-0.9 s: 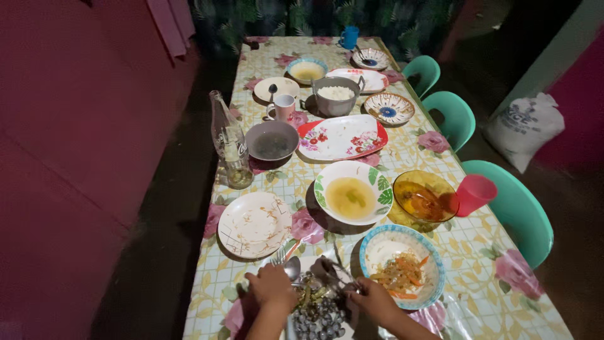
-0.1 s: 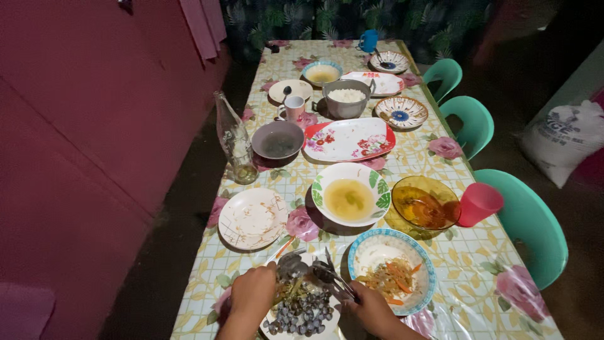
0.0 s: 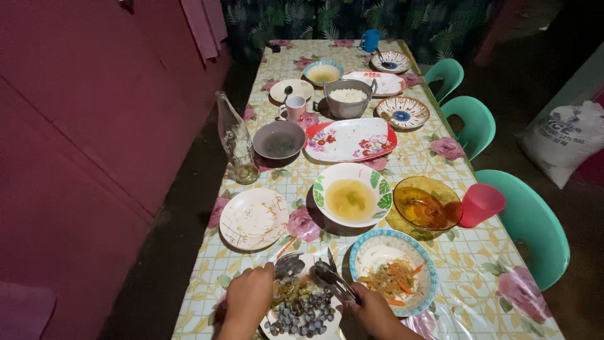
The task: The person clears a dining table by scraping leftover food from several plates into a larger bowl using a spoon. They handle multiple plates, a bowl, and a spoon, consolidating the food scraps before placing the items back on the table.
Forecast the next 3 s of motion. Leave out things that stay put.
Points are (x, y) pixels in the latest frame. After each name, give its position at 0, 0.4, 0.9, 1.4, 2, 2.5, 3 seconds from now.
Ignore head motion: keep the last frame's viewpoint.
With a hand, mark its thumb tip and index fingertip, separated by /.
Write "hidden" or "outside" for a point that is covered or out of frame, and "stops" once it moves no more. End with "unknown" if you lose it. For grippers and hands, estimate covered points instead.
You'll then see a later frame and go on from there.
bunch of metal spoons and a fork: (284, 268) (250, 247) (253, 222) (233, 217) stops
bunch of metal cutlery with spoon and knife: (335, 279) (318, 262) (275, 235) (261, 229) stops
left hand: (265, 280)/(267, 275) (245, 256)/(252, 257) (248, 231)/(251, 236) (303, 235)/(306, 233) (286, 240)/(286, 241) (283, 242)/(283, 244) (300, 234)/(298, 234)
right hand: (348, 304)/(349, 298) (325, 282)/(328, 282) (275, 248)/(275, 252) (308, 236)/(302, 240) (396, 257)/(389, 250) (397, 289)/(395, 280) (394, 292)/(392, 286)

